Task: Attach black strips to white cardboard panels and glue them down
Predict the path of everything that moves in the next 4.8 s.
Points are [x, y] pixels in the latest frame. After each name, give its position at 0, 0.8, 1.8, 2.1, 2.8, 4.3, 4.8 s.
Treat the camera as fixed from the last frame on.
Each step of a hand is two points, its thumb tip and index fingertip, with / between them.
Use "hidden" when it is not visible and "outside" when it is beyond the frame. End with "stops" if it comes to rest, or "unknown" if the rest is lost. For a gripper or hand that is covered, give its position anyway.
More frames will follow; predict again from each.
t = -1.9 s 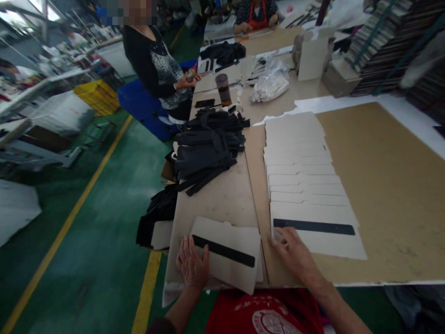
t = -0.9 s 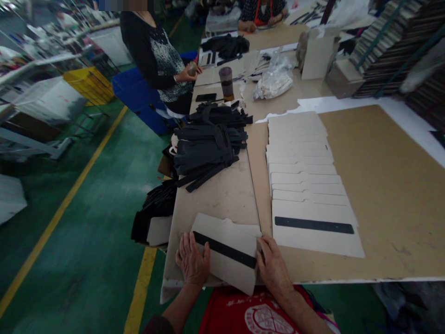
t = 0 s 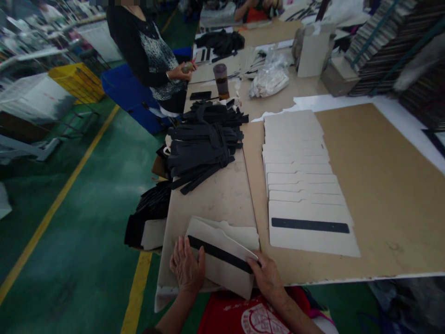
white cardboard panel with black strip: [221, 258] [309, 235] [314, 240] [314, 240] hidden hidden hidden
white cardboard panel with black strip: hidden [219, 253] [219, 253] [220, 258] [312, 256] [307, 260] [307, 260]
white cardboard panel with black strip: hidden hidden hidden hidden [218, 247] [217, 253] [221, 264]
right hand: [248, 256]/[243, 255] [342, 220]/[340, 225] [258, 253]/[256, 240] [253, 256]/[254, 251] [345, 240]/[343, 228] [248, 252]/[253, 236] [250, 255]/[255, 240]

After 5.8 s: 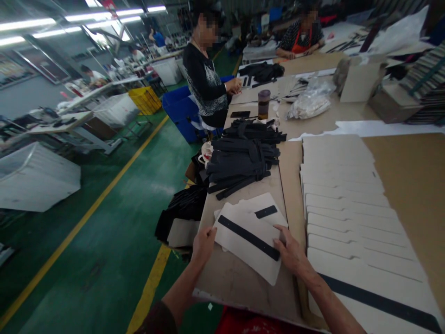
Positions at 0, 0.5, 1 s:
white cardboard panel with black strip: [248, 241] [256, 233] [253, 233]
white cardboard panel with black strip: [261, 214] [246, 204] [246, 204]
left hand: [216, 228]/[217, 233] [225, 251]/[225, 257] [224, 236]/[223, 235]
right hand: [276, 239]/[273, 227] [280, 211]/[279, 207] [272, 208]/[273, 200]

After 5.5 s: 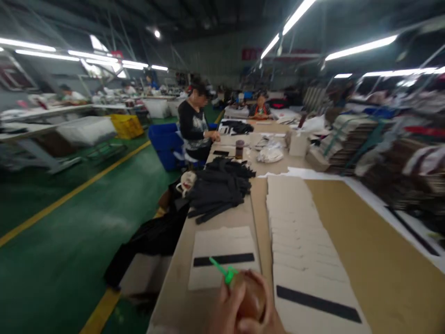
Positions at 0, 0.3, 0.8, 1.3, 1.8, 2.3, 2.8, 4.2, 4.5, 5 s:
amber glue bottle with green nozzle: [247, 295] [247, 308] [256, 291] [230, 261] [211, 254] [209, 255] [208, 254] [209, 251] [210, 250] [213, 251]
left hand: [240, 283]/[234, 276] [245, 301]/[242, 288] [211, 275]/[208, 259] [204, 277]/[202, 263] stops
right hand: [243, 333]/[248, 276] [243, 328]/[249, 293] [262, 286]/[257, 278] [223, 264]/[232, 252] [207, 259]/[209, 248] [208, 259]/[207, 250] [207, 257]/[205, 251] [208, 254]/[205, 248] [210, 253]/[207, 247] [213, 254]/[211, 248]

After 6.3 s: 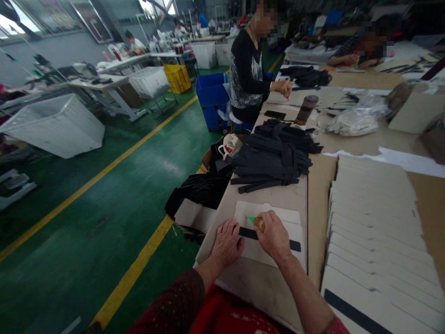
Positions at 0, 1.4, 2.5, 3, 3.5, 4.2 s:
amber glue bottle with green nozzle: [260, 224] [259, 220] [255, 221] [249, 220] [273, 229] [271, 226]
right hand: [259, 227]/[258, 220] [258, 224]/[257, 217] [251, 229]/[253, 216] [247, 223]/[246, 214] [269, 232]/[271, 223] [271, 230]/[269, 223]

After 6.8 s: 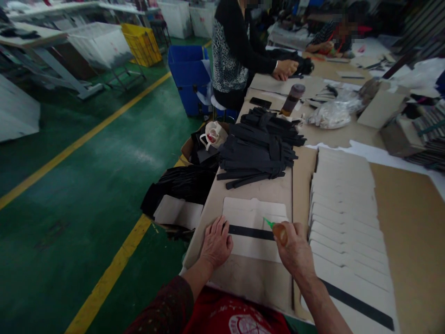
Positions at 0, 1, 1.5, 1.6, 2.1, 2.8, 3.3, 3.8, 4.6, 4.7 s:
amber glue bottle with green nozzle: [280, 232] [295, 237] [304, 221] [302, 221] [288, 218] [272, 215] [252, 210] [240, 207] [254, 214] [255, 214]
right hand: [279, 235]/[279, 226] [287, 237]/[296, 229] [297, 221]/[308, 217] [295, 221]/[305, 216] [283, 219]/[290, 212] [267, 216]/[273, 208] [250, 214]/[254, 205] [237, 211]/[239, 201] [251, 216]/[255, 208] [251, 216]/[255, 207]

